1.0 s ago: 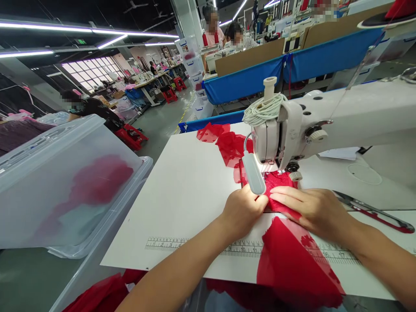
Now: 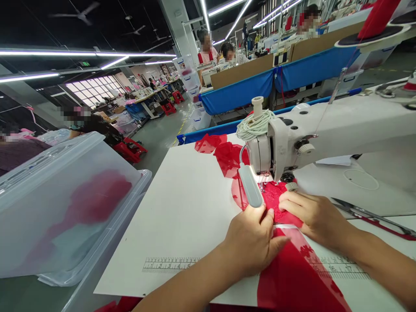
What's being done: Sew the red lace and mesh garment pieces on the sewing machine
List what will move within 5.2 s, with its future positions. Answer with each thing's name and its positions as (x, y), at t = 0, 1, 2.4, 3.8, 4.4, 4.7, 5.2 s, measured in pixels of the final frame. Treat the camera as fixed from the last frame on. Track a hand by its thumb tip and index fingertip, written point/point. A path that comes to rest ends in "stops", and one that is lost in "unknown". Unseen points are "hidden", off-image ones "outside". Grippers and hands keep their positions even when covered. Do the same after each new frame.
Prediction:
red lace and mesh piece: (273, 199) (270, 197) (264, 190) (256, 181) (228, 179) (227, 192) (230, 197)
red lace and mesh piece: (296, 273) (296, 271) (294, 264) (288, 260) (285, 270) (285, 252) (287, 258)
left hand: (290, 236)/(271, 223) (301, 252)/(270, 208) (299, 240)/(269, 200) (270, 217)/(263, 200) (222, 177)/(226, 179) (226, 171)/(228, 181) (223, 170)/(226, 177)
right hand: (292, 210)/(280, 211) (296, 204)/(276, 202) (289, 202)/(274, 206) (292, 201)/(277, 206) (238, 229)/(227, 211) (236, 267)/(222, 241) (237, 277)/(223, 246)

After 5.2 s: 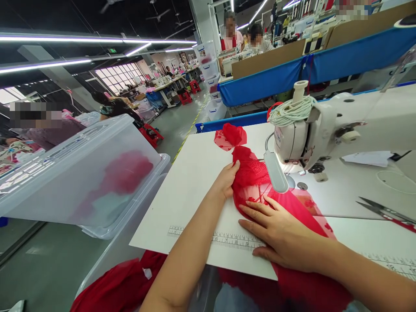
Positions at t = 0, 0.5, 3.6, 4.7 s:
red lace and mesh piece: (252, 180) (252, 174) (251, 169) (251, 169)
red lace and mesh piece: (302, 243) (299, 235) (306, 255) (334, 247)
left hand: (243, 157)/(245, 165) (247, 165)/(247, 166) (248, 296)/(250, 270) outside
right hand: (251, 251)/(238, 225) (251, 237)/(242, 222) (367, 258)/(345, 241) (366, 239)/(357, 231)

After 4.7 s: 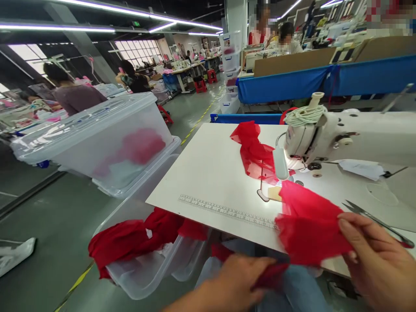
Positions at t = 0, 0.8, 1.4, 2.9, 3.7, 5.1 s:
red lace and mesh piece: (311, 225) (315, 227) (301, 225) (302, 223) (292, 229) (289, 228)
left hand: (263, 290)/(268, 271) outside (279, 214)/(279, 212) (277, 212)/(279, 202) (288, 193)/(281, 201) (277, 193)/(277, 182)
right hand: (335, 219)/(331, 218) (329, 219)/(328, 205) (315, 212)/(313, 210) (316, 210)/(315, 206) (305, 209)/(303, 219) (291, 191)/(280, 192)

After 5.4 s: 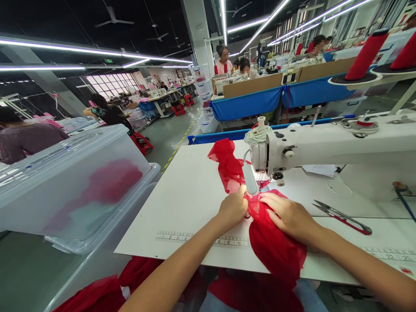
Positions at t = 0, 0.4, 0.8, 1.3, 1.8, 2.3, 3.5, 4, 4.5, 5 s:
red lace and mesh piece: (276, 236) (281, 235) (280, 234) (281, 234) (282, 232) (283, 233) (280, 230) stops
left hand: (240, 202)/(247, 199) (260, 204)/(258, 209) (257, 206)/(260, 202) (254, 204)/(258, 202) (254, 201)/(258, 201) (256, 202)/(259, 201) (270, 214)/(256, 211) (279, 233)/(263, 203) (277, 231)/(262, 202) (271, 221)/(261, 197)
right hand: (271, 208)/(259, 203) (276, 210)/(256, 201) (275, 208)/(259, 201) (276, 206)/(260, 199) (277, 204)/(259, 196) (276, 203)/(259, 196) (281, 205)/(266, 205) (280, 205)/(268, 205) (281, 203)/(268, 202) (277, 201)/(264, 200)

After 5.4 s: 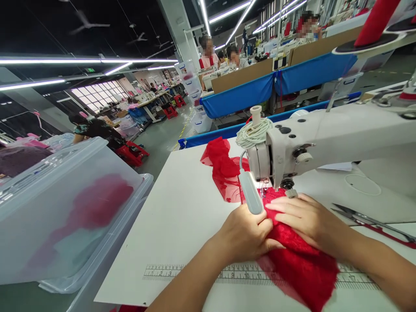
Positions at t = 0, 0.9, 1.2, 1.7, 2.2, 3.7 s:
red lace and mesh piece: (298, 250) (298, 248) (297, 248) (294, 242) (294, 238) (285, 220)
left hand: (288, 248)/(263, 228) (295, 260)/(270, 222) (300, 263)/(271, 220) (292, 253)/(271, 210) (286, 251)/(270, 208) (282, 242)/(283, 249)
right hand: (288, 217)/(271, 218) (300, 218)/(290, 228) (298, 214)/(288, 225) (296, 209)/(287, 218) (294, 208)/(280, 210) (307, 227)/(279, 212)

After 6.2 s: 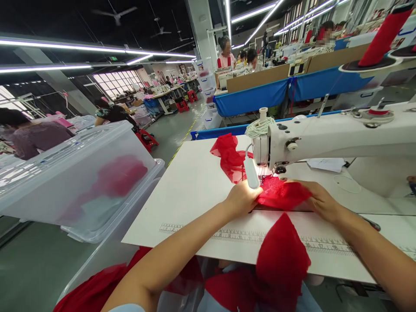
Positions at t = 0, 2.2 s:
red lace and mesh piece: (281, 194) (277, 209)
left hand: (254, 196)/(253, 202) (256, 194)/(263, 192)

